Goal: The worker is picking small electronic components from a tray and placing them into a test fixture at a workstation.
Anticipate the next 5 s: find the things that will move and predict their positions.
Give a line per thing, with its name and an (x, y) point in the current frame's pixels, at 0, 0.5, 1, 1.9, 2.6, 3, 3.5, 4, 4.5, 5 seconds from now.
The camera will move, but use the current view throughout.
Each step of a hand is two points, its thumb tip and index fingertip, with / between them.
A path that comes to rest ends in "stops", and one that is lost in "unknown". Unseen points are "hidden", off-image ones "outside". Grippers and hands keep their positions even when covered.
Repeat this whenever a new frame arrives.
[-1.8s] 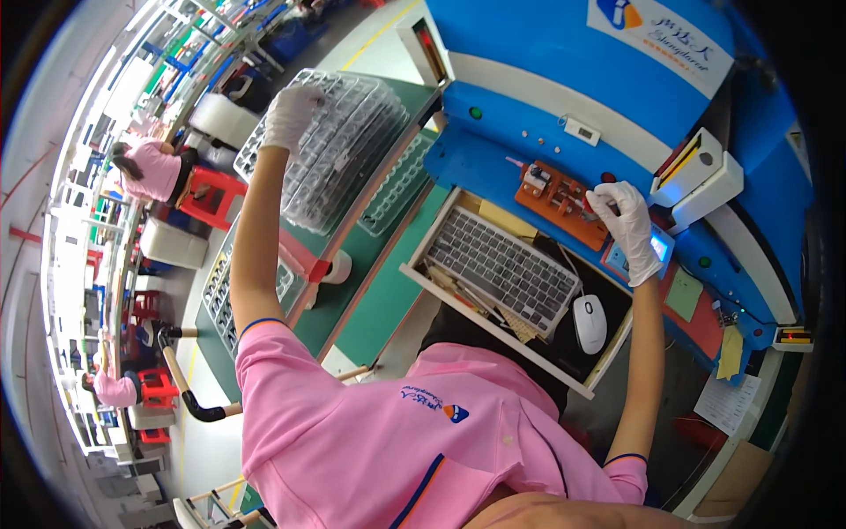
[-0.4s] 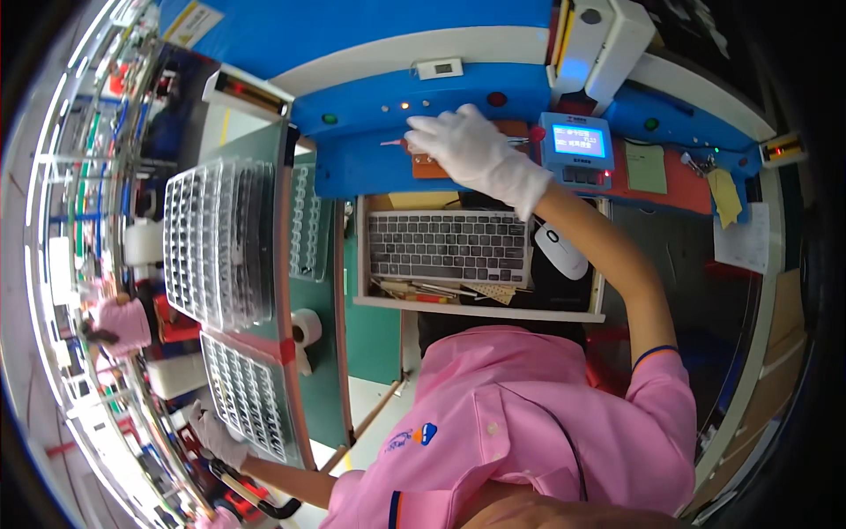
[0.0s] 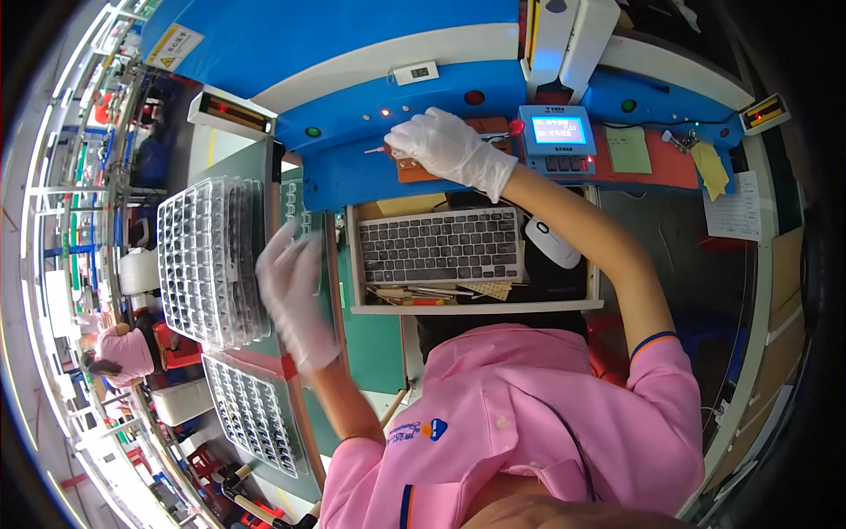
small black earbud: hidden (507, 150) (443, 142) outside hidden hidden outside outside hidden hidden
small black earbud: hidden hidden hidden hidden outside hidden hidden hidden (571, 181) (174, 247)
red-handled toggle clamp lever: (514, 128) (519, 124) (501, 130) (469, 143) stops
left hand: (309, 255)/(300, 237) (410, 141)/(399, 132) (409, 144)/(401, 133) outside unknown
right hand: (404, 147)/(393, 140) (508, 155)/(501, 135) (449, 147)/(436, 132) outside outside outside (712, 147)/(734, 126) (716, 145)/(746, 150) (627, 150)/(652, 115) (498, 326)/(472, 272)

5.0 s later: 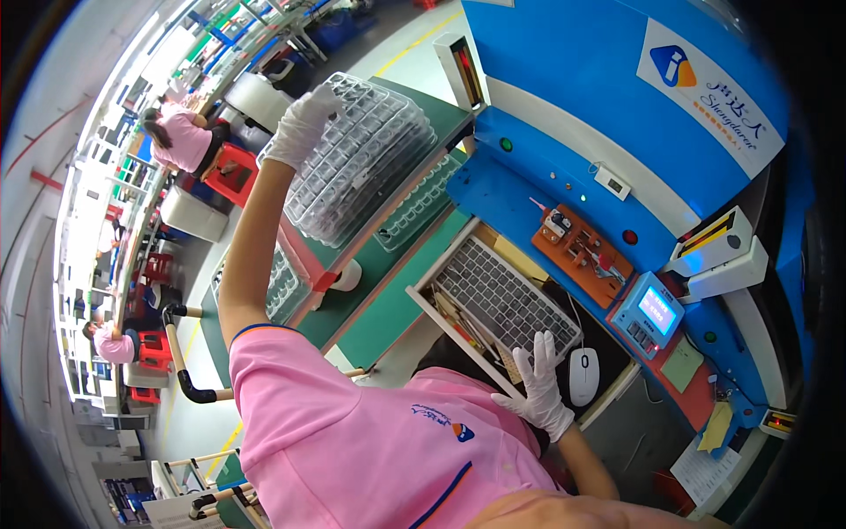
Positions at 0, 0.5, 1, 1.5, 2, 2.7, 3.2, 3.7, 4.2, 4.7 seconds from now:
small black earbud: (556, 224) (556, 224) (556, 224) (556, 224) (556, 224) (561, 215) (638, 285) (653, 157) (644, 78) (631, 74)
small black earbud: hidden hidden hidden hidden hidden (531, 222) (559, 220) stops
red-handled toggle clamp lever: (601, 270) (601, 270) (601, 270) (620, 274) (639, 279) (638, 285) (639, 283) (604, 264) stops
left hand: (325, 108)/(339, 107) (318, 122)/(334, 109) (227, 257)/(224, 255) (236, 299)/(233, 300) (240, 300)/(233, 287) (536, 234)/(537, 212) (562, 227)/(567, 213) (578, 194)/(592, 162) (628, 83)/(637, 76) (631, 69)/(632, 59)
right hand: (494, 397)/(519, 345) (497, 390)/(514, 352) (526, 344)/(536, 315) (586, 251)/(587, 227) (633, 262)/(634, 261) (569, 223)/(563, 206) (639, 291)/(639, 273) (618, 197)/(621, 174) (637, 74)/(644, 70) (627, 73)/(630, 67)

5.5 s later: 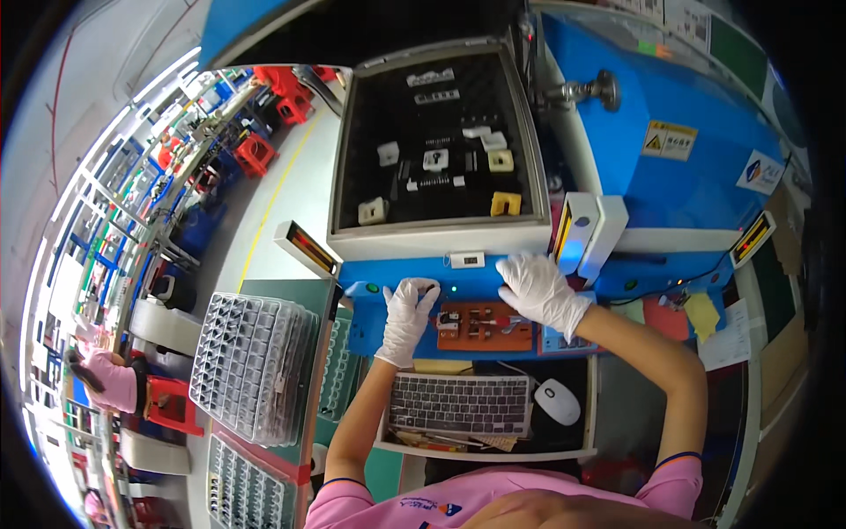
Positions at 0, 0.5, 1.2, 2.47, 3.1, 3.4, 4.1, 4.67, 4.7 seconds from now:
small black earbud: (448, 320) (448, 320) (448, 320) (448, 320) (448, 320) (475, 324) (544, 334) (485, 308) (482, 311)
small black earbud: (426, 290) (407, 299) (221, 333) hidden hidden hidden hidden hidden hidden
small black earbud: hidden hidden hidden hidden (184, 461) (371, 395) (450, 311) stops
red-handled toggle clamp lever: (502, 321) (502, 321) (507, 312) hidden hidden (528, 311) stops
left hand: (434, 293)/(431, 287) (422, 299)/(421, 293) (221, 335)/(220, 325) (222, 496)/(217, 498) (196, 473)/(186, 451) (372, 405)/(371, 396) (457, 314)/(454, 299) (454, 317)/(448, 305) (455, 316)/(448, 305)
right hand: (503, 285)/(503, 262) (506, 285)/(508, 264) (505, 302)/(504, 292) (498, 327)/(480, 318) (479, 315)/(470, 306) (449, 321)/(442, 314) (546, 339)/(535, 331) (486, 313)/(479, 304) (487, 315)/(480, 306)

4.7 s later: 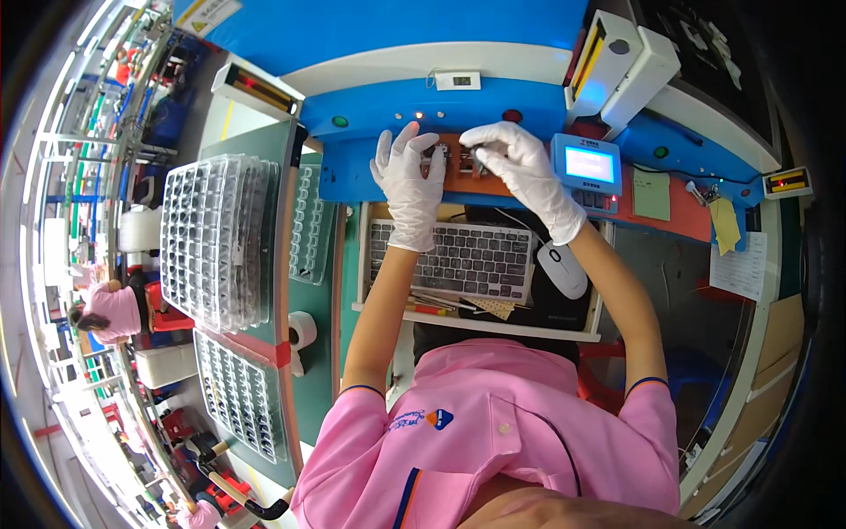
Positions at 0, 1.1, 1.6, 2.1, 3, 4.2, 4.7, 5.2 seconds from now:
small black earbud: (475, 148) (701, 29) (696, 30) (690, 31) hidden hidden hidden hidden
left hand: (441, 155)/(432, 141) (687, 36)/(685, 29) (730, 96)/(736, 81) (619, 176)/(622, 164) (414, 204)/(423, 185) (185, 256)/(186, 241) (186, 382)/(142, 380) (218, 409)/(208, 407)
right hand: (481, 153)/(471, 140) (695, 25)/(695, 17) (683, 34)/(677, 20) (749, 138)/(771, 125) (552, 274)/(562, 230) (487, 319)/(474, 303) (488, 272)/(473, 247) (475, 173)/(454, 149)

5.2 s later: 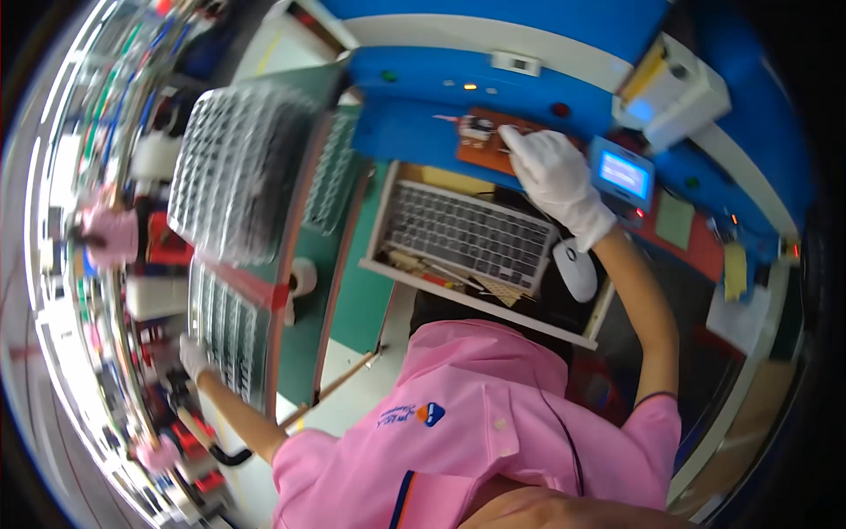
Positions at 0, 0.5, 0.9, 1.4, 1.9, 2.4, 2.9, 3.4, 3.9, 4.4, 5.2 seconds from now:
small black earbud: (476, 128) hidden hidden hidden hidden (565, 129) (529, 137) (529, 145) (512, 40) outside outside
small black earbud: hidden (185, 265) hidden hidden hidden (465, 121) (465, 123) (468, 125) (472, 126) stops
left hand: (199, 345)/(189, 343) (183, 271)/(179, 248) (432, 121)/(427, 105) (563, 146)/(565, 130) (461, 118)/(463, 100) (476, 126)/(473, 111) (475, 129)/(475, 113) (472, 128)/(474, 112) (471, 132)/(471, 116) outside outside
right hand: (513, 154)/(499, 125) (495, 138)/(503, 142) (426, 119)/(431, 113) (524, 86)/(524, 76) (523, 123)/(520, 119) (559, 135)/(559, 112) (523, 143)/(522, 124) (522, 144)/(521, 131) (519, 153)/(517, 141) outside outside

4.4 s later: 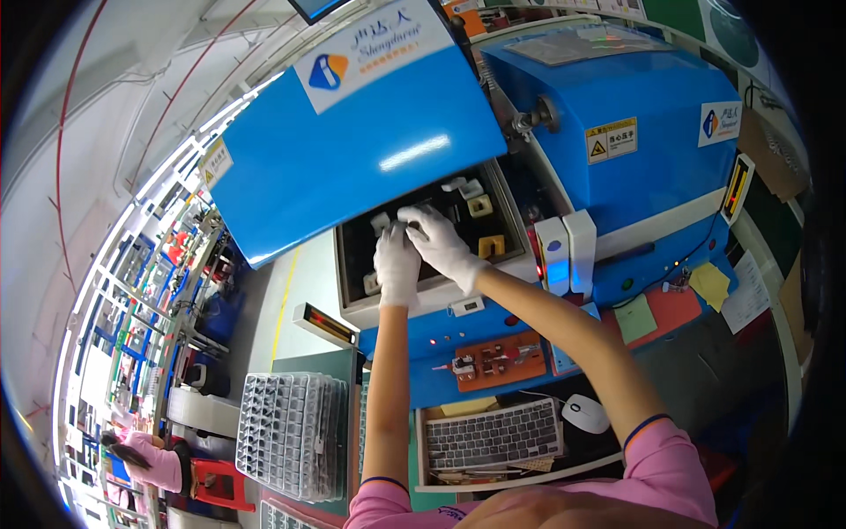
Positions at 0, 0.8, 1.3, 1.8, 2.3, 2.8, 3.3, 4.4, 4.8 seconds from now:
small black earbud: hidden hidden hidden (432, 339) (417, 363) (418, 396) (457, 364) (460, 363) (471, 365)
small black earbud: (412, 225) (425, 213) (423, 218) (421, 225) hidden hidden hidden hidden hidden
small black earbud: (464, 366) (464, 366) (464, 366) (464, 366) (464, 366) (467, 359) hidden (540, 354) (540, 355)
red-handled toggle clamp lever: (517, 354) (517, 354) (517, 354) (517, 354) (517, 354) (517, 354) (517, 354) (545, 338) (546, 338)
left hand: (412, 235)/(410, 225) (401, 208)/(395, 198) (417, 226)/(409, 217) (438, 340)/(433, 334) (425, 364)/(420, 352) (423, 399)/(415, 385) (463, 365)/(454, 354) (469, 363)/(461, 352) (479, 360)/(472, 349)
right hand: (417, 229)/(409, 214) (422, 219)/(420, 212) (437, 217)/(427, 197) (515, 317)/(514, 304) (496, 371)/(488, 360) (484, 352)/(478, 347) (476, 349)/(461, 338) (550, 358)/(538, 350) (551, 360)/(540, 351)

